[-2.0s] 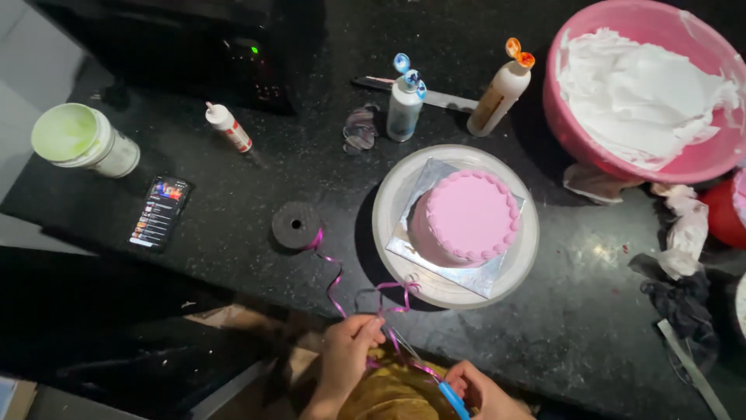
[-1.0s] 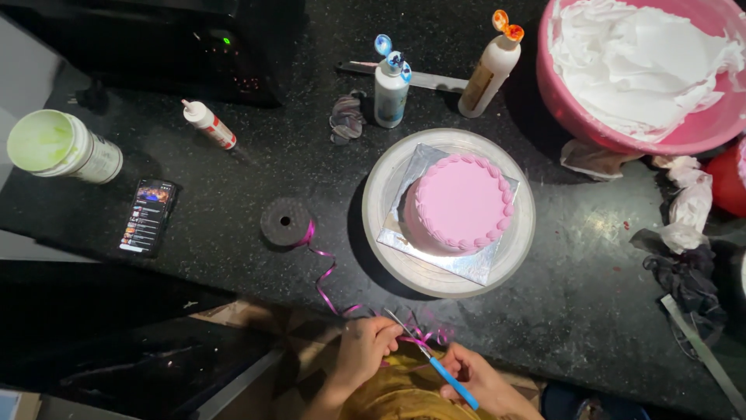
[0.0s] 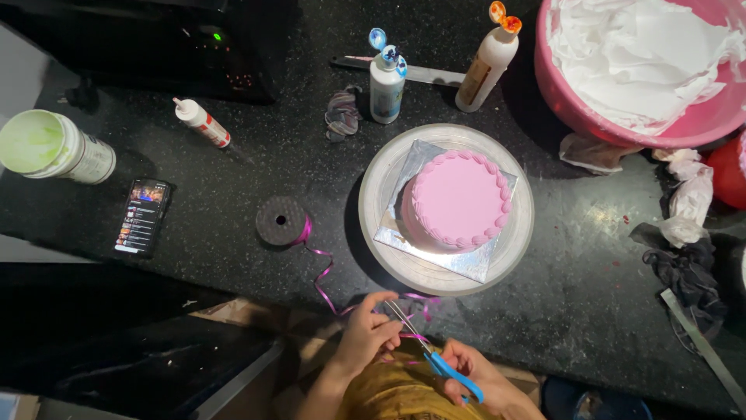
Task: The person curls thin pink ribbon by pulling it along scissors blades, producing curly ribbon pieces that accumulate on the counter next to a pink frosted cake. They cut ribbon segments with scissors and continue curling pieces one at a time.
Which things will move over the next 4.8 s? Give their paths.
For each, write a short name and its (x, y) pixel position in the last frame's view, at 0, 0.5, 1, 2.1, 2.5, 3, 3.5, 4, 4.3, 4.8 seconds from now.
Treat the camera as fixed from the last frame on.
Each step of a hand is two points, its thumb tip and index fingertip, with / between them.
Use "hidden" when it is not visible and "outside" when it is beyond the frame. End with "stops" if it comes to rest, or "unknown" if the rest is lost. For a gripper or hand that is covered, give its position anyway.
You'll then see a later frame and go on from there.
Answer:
blue-handled scissors: (428, 350) (422, 353) (462, 394) (511, 310) (511, 310) (511, 310) (510, 331) (595, 387) (600, 370) (660, 309)
long shiny pink ribbon strand: (340, 312) (348, 314) (335, 319) (371, 309) (360, 353) (447, 348) (466, 348) (474, 333) (444, 337) (342, 361)
small pink ribbon bow: hidden hidden hidden (362, 326) (418, 329) (559, 294) stops
left hand: (397, 324)/(393, 304) (403, 332)/(403, 350) (393, 325)/(401, 300) (349, 292)/(356, 285) (335, 323)/(344, 315) (366, 365)/(375, 352) (465, 296)/(461, 286) (458, 303)/(456, 295) (437, 337)/(425, 309) (489, 407)/(494, 400)
right hand: (443, 388)/(448, 371) (446, 386)/(441, 369) outside/(473, 394) (381, 335)/(369, 318) (443, 349)/(440, 349) (590, 325)/(603, 319) (539, 360)/(549, 335) outside (635, 394)/(629, 399) (666, 372)/(661, 364)

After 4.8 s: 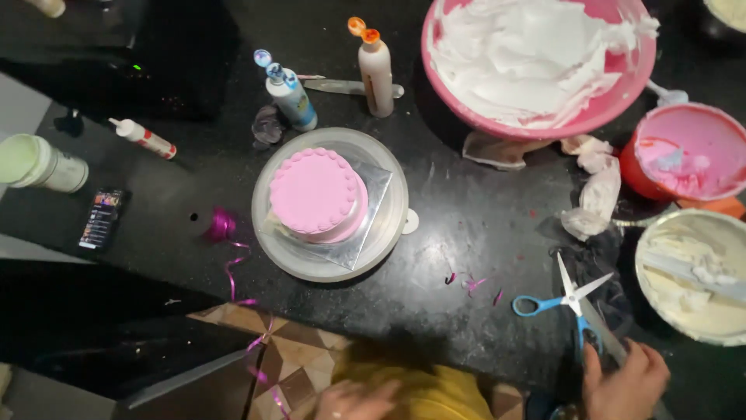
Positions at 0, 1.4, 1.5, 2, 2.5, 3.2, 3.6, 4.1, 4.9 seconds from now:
long shiny pink ribbon strand: (256, 344) (271, 305) (262, 296) (313, 323) (427, 350) (444, 314) (451, 321) (452, 321) (435, 317)
left hand: (380, 393)/(381, 384) (271, 335)/(278, 346) (268, 345)/(282, 356) (236, 285)/(237, 296) (385, 341)/(384, 345) (402, 314)/(405, 324) (423, 315)/(441, 295) (416, 323)/(424, 325) (423, 316)/(426, 318)
right hand: (569, 367)/(571, 360) (297, 379)/(293, 340) (265, 388)/(267, 335) (474, 412)/(472, 406) (473, 376)/(474, 368) (490, 341)/(483, 320) (459, 338)/(454, 317) (476, 321)/(475, 310) (439, 329)/(439, 324)

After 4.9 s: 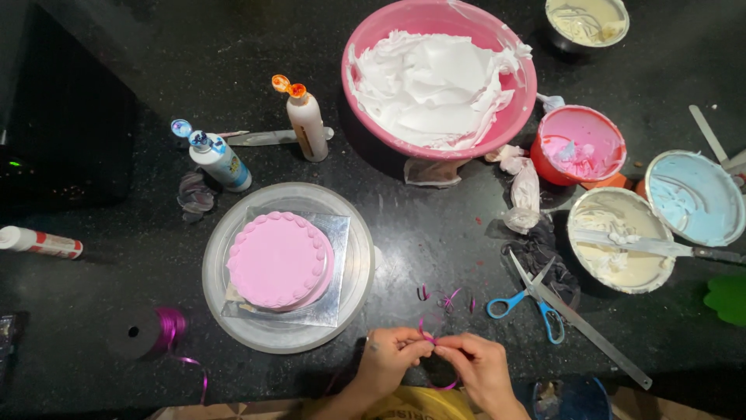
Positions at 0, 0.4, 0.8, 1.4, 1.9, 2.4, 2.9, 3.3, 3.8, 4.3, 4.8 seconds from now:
long shiny pink ribbon strand: (429, 338) (428, 336) (426, 337) (420, 334) (418, 341) (418, 326) (422, 343) (429, 338) (431, 349) (426, 344) (419, 331)
left hand: (427, 343)/(429, 343) (419, 339)/(423, 335) (422, 342)/(424, 341) (421, 338)/(424, 341) (416, 333)/(423, 333) (416, 333)/(421, 329) (411, 330)/(413, 330) (419, 341)/(422, 342) (420, 341)/(419, 338) (422, 340)/(420, 331) (413, 325)/(408, 322)
right hand: (442, 350)/(441, 344) (444, 351)/(444, 341) (441, 351)/(444, 338) (435, 353)/(427, 329) (430, 358)/(425, 327) (421, 357)/(420, 327) (439, 362)/(438, 351) (445, 339)/(445, 334) (450, 362)/(439, 341) (435, 342)/(428, 343) (430, 356)/(427, 345)

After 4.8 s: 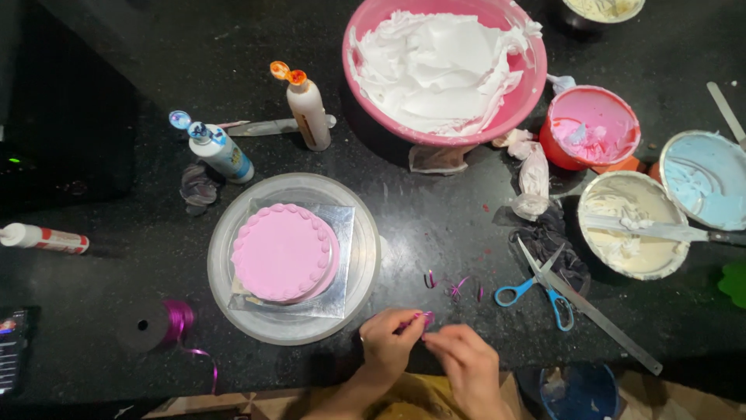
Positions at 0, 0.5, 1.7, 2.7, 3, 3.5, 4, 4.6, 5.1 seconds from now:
long shiny pink ribbon strand: (424, 321) (438, 327) (432, 318) (433, 329) (435, 329) (439, 328) (435, 329) (431, 324) (441, 323)
left hand: (418, 315)/(414, 312) (433, 337)/(430, 330) (421, 320)/(423, 318) (427, 328)/(422, 325) (429, 332)/(426, 329) (432, 337)/(429, 333) (428, 331)/(425, 326) (426, 320)/(428, 318) (428, 320)/(434, 316)
right hand: (436, 346)/(433, 335) (442, 330)/(442, 324) (444, 335)/(447, 326) (441, 343)/(440, 336) (443, 341)/(441, 333) (444, 329)/(448, 326) (449, 334)/(443, 326) (438, 338)/(445, 337) (448, 326)/(442, 320)

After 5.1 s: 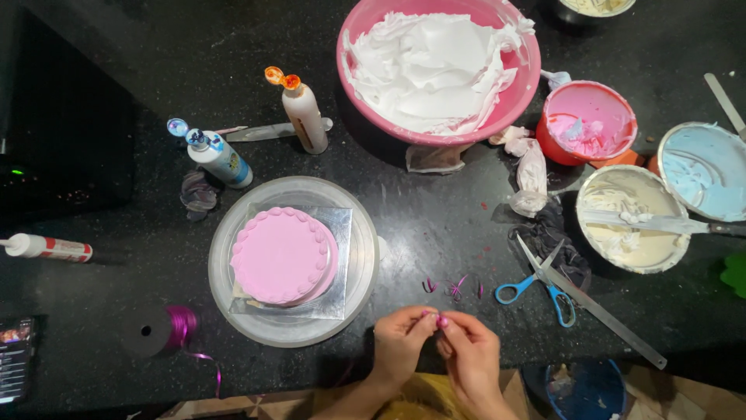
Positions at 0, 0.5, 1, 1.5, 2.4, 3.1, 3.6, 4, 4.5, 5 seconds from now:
long shiny pink ribbon strand: (441, 321) (433, 324) (434, 321) (436, 323) (434, 329) (443, 335) (439, 332) (435, 332) (433, 335) (436, 330)
left hand: (428, 318)/(433, 314) (422, 315)/(431, 325) (425, 318)/(428, 323) (429, 325)/(423, 310) (425, 327)/(428, 325) (442, 346)/(436, 341) (418, 325)/(419, 328) (416, 333)/(420, 336) (396, 325)/(404, 331) (404, 322)/(407, 326)
right hand: (447, 324)/(442, 318) (434, 334)/(442, 319) (434, 338)/(440, 321) (436, 339)/(437, 326) (441, 333)/(441, 333) (443, 343)/(445, 341) (451, 341)/(454, 344) (462, 338)/(442, 342) (466, 335)/(454, 344) (458, 324)/(465, 332)

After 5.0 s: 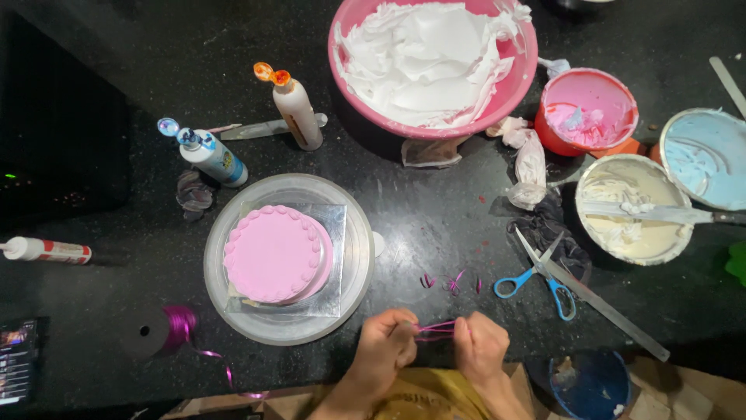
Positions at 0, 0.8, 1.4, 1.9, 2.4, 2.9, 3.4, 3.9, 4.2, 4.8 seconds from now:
blue-handled scissors: (536, 270) (536, 270) (535, 269) (538, 271) (582, 357) (453, 376) (450, 370) (450, 366) (449, 362) (512, 313)
long shiny pink ribbon strand: (435, 329) (456, 328) (411, 316) (415, 326) (410, 315) (408, 325) (247, 393) stops
small pink ribbon bow: hidden hidden (433, 330) (437, 342) (431, 333) (440, 327) (431, 332) (425, 344) (417, 342) (418, 264)
left hand: (402, 321)/(406, 325) (451, 347)/(455, 327) (403, 317)/(404, 322) (402, 323)/(409, 319) (405, 320)/(400, 314) (414, 326)/(401, 323) (415, 333)/(420, 312) (423, 333)/(433, 327) (425, 335)/(422, 346) (423, 284)/(405, 251)
right hand: (458, 323)/(465, 331) (459, 302)/(451, 305) (527, 302)/(549, 287) (519, 297)/(552, 288) (574, 390)/(577, 363) (465, 415)/(457, 393) (463, 403)/(456, 387) (467, 398)/(455, 382) (477, 393)/(453, 378) (504, 337)/(514, 318)

